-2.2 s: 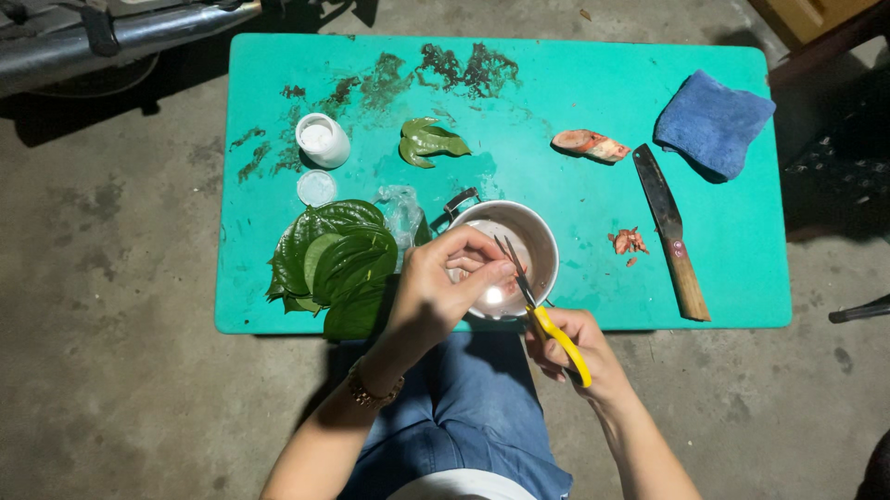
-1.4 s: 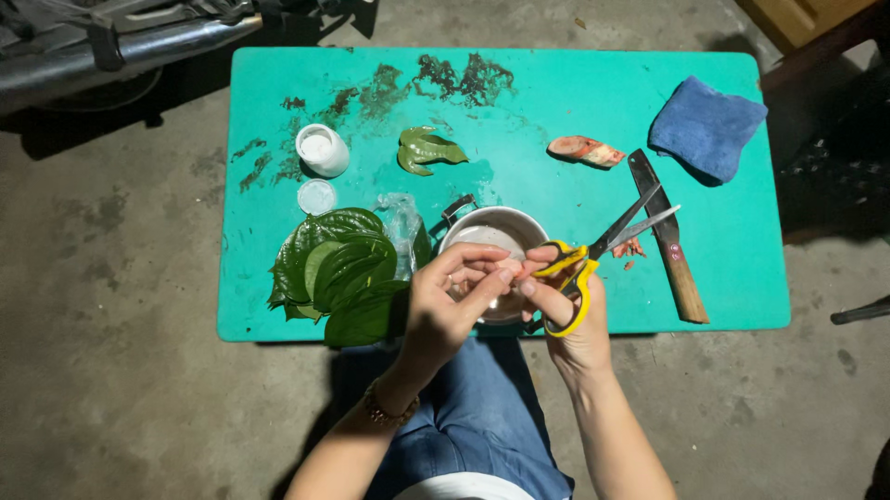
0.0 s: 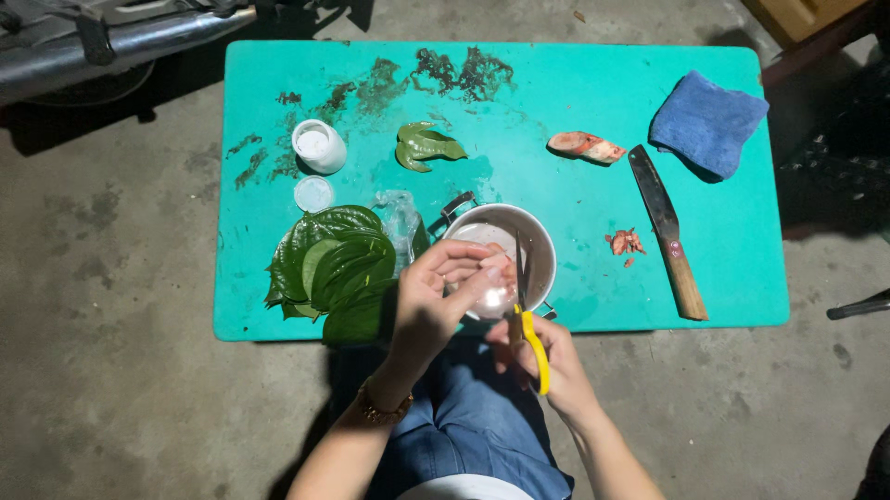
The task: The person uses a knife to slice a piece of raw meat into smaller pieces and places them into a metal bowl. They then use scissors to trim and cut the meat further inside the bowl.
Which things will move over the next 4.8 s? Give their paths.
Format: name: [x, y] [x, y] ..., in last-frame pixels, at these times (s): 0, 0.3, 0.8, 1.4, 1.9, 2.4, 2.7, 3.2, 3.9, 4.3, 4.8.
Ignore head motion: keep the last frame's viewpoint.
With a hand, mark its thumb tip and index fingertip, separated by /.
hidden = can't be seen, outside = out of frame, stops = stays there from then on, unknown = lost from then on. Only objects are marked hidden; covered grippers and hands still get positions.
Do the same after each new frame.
left hand: [490, 275]/[487, 255] [494, 278]/[493, 258] [502, 283]/[499, 264] [501, 287]/[500, 266] [500, 285]/[499, 267] [500, 283]/[498, 262] [499, 283]/[489, 256] [489, 271]/[491, 247] [498, 276]/[499, 261] stops
right hand: [519, 348]/[494, 337] [525, 357]/[503, 351] [536, 357]/[503, 356] [538, 361]/[511, 359] [538, 355]/[517, 354] [534, 355]/[515, 352] [535, 354]/[516, 351] [539, 368]/[510, 363] [543, 361]/[520, 359] stops

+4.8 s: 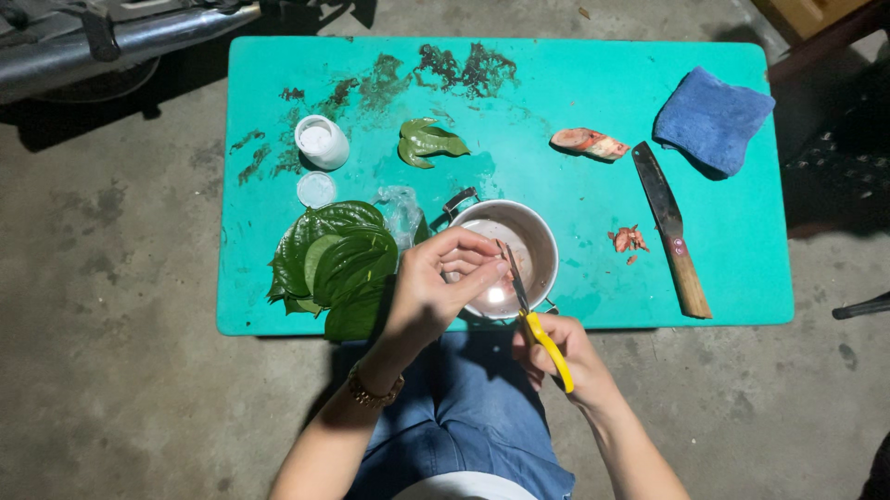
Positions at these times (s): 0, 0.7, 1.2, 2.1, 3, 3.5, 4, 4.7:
yellow-handled scissors: [528, 312] [589, 244] [584, 241] [595, 252] [606, 256] [562, 227] [576, 238] [616, 273]
small oval pink slice: [505, 258] [513, 267] [512, 270] [514, 275] [527, 285] [461, 396] hidden hidden
left hand: [500, 270]/[496, 254] [505, 272]/[505, 252] [499, 273]/[503, 261] [499, 279]/[501, 266] [512, 294]/[514, 277] [474, 291]/[476, 279] [463, 407]/[462, 394] [495, 269]/[494, 263]
right hand: [539, 355]/[522, 352] [532, 278]/[534, 252] [528, 278]/[530, 251] [528, 283]/[541, 262] [532, 284]/[552, 266] [524, 250]/[532, 246] [534, 262]/[540, 248] [568, 293]/[571, 280]

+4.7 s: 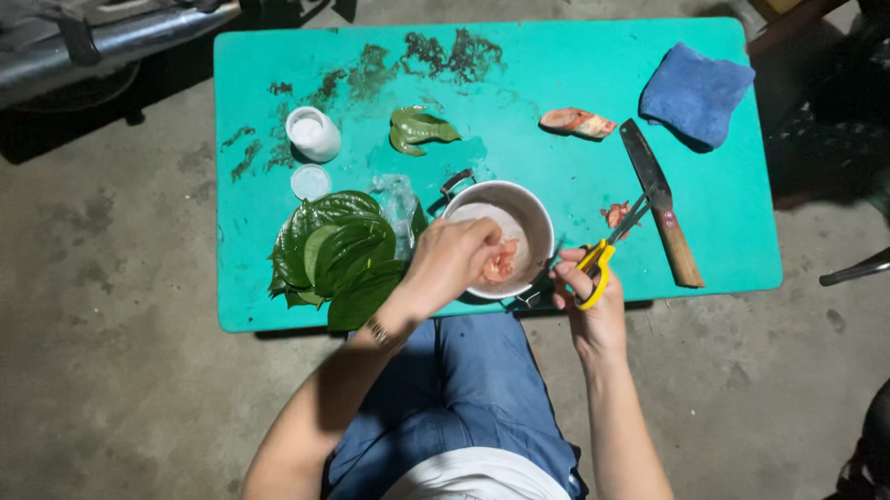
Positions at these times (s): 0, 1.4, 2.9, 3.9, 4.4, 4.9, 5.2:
yellow-handled scissors: [608, 246] [595, 268] [563, 269] [575, 283] [610, 294] [603, 298] [623, 290]
small dark green betel leaf: hidden hidden [283, 228] [454, 133] [521, 172] [517, 163] [517, 163]
left hand: [489, 247]/[489, 241] [499, 227]/[500, 224] [264, 236]/[259, 234] [423, 117]/[420, 112] [530, 143]/[525, 139] [518, 138]/[523, 126] [502, 200]/[510, 197]
right hand: [562, 268]/[565, 256] [556, 290]/[554, 280] [527, 296]/[526, 285] [539, 308]/[538, 298] [574, 309]/[572, 301] [569, 312]/[567, 304] [602, 302]/[576, 298]

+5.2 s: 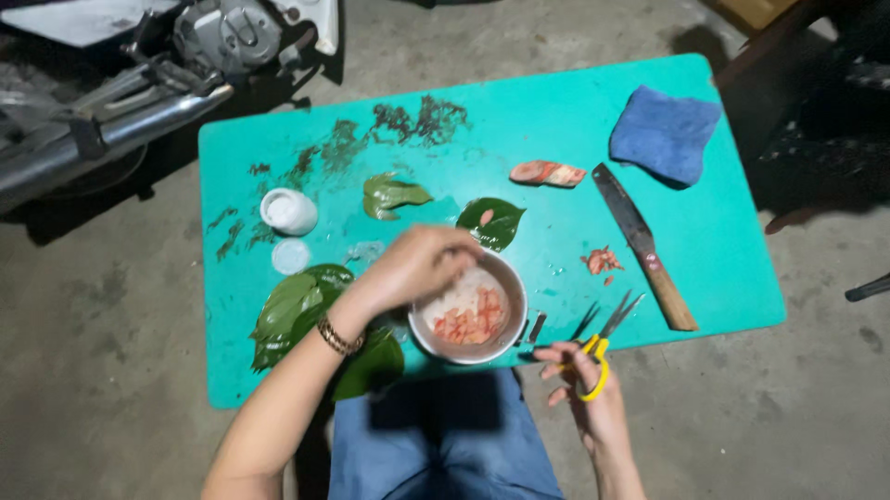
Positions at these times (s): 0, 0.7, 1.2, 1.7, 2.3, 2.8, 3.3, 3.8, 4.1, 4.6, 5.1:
yellow-handled scissors: [601, 340] [596, 347] [519, 358] [516, 349] [515, 352] [503, 341] [496, 331] stops
thin orange-pink slice: hidden hidden [483, 301] [477, 301] [467, 292] [476, 291] [468, 287] [471, 286] [471, 286] [474, 284] [479, 287]
left hand: [462, 264]/[472, 259] [480, 288]/[483, 281] [470, 304]/[472, 298] [464, 317]/[472, 306] [455, 300]/[462, 287] [462, 300]/[461, 284] [460, 297]/[458, 287] [458, 297]/[458, 287] [460, 297]/[458, 286] [461, 304]/[463, 296] [467, 303]/[470, 300]
right hand: [580, 354]/[556, 350] [579, 366]/[558, 362] [507, 391]/[504, 380] [512, 377]/[501, 375] [510, 389]/[510, 389] [493, 373]/[492, 371] [487, 364]/[489, 364] [490, 359]/[495, 359] [492, 357]/[505, 366] [494, 356]/[504, 367] [494, 365]/[488, 360]

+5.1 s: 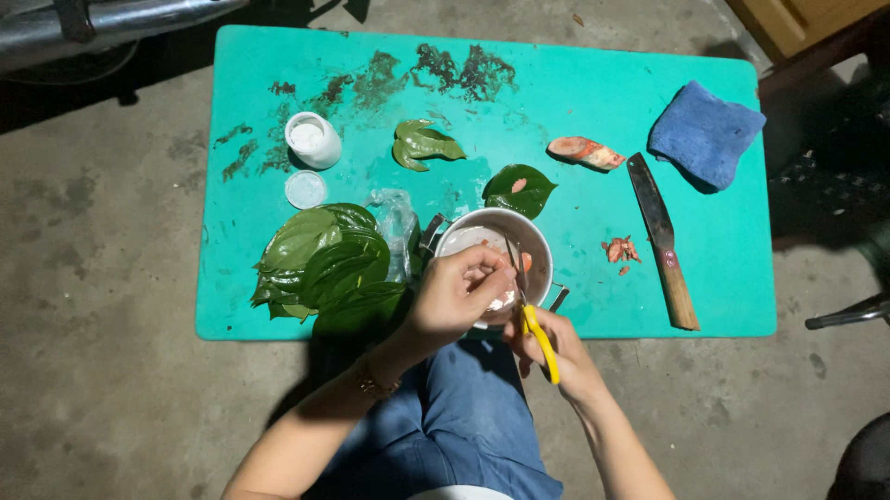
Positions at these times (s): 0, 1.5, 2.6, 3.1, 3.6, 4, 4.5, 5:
yellow-handled scissors: [527, 307] [535, 320] [530, 314] [539, 309] [579, 263] stops
left hand: [509, 277]/[512, 275] [505, 282]/[500, 288] [501, 280]/[501, 284] [498, 275]/[503, 276] [505, 283]/[510, 282] [505, 284]/[510, 282] [504, 279]/[508, 290] [504, 285]/[507, 296]
right hand: [525, 343]/[511, 338] [548, 347]/[530, 358] [540, 339]/[532, 353] [517, 343]/[519, 323] [521, 284]/[538, 267] [521, 285]/[539, 269] [521, 283]/[538, 271] [525, 291]/[543, 276]

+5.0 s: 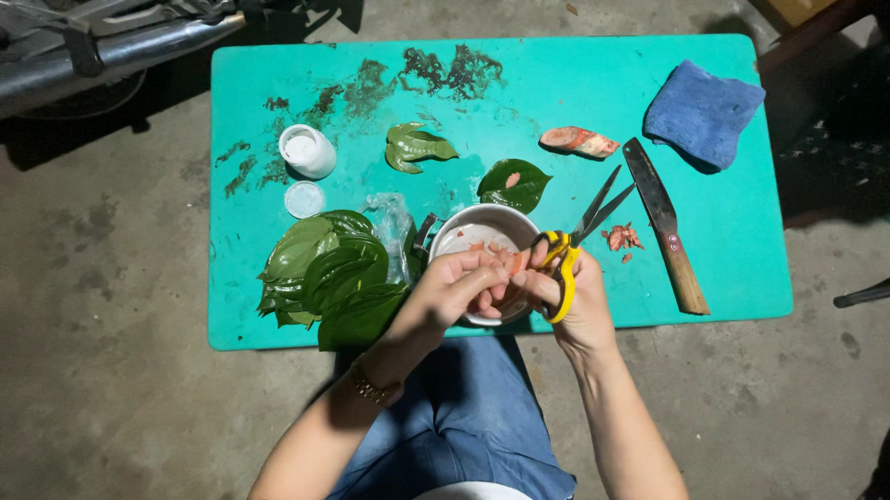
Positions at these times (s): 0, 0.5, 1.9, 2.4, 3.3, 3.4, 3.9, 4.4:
yellow-handled scissors: [573, 240] [573, 241] [540, 303] [532, 306] [531, 298] stops
thin orange-pink slice: [517, 261] [515, 262] [496, 246] [513, 252] stops
left hand: [498, 273]/[501, 284] [498, 273]/[502, 282] [489, 264]/[491, 231] [500, 269]/[503, 246] [505, 271]/[500, 263] stops
right hand: [518, 277]/[536, 261] [519, 273]/[537, 256] [522, 329]/[514, 323] [521, 344]/[519, 339] [521, 338]/[521, 333] [521, 336]/[521, 333] [523, 339]/[532, 342] [522, 339]/[535, 343]

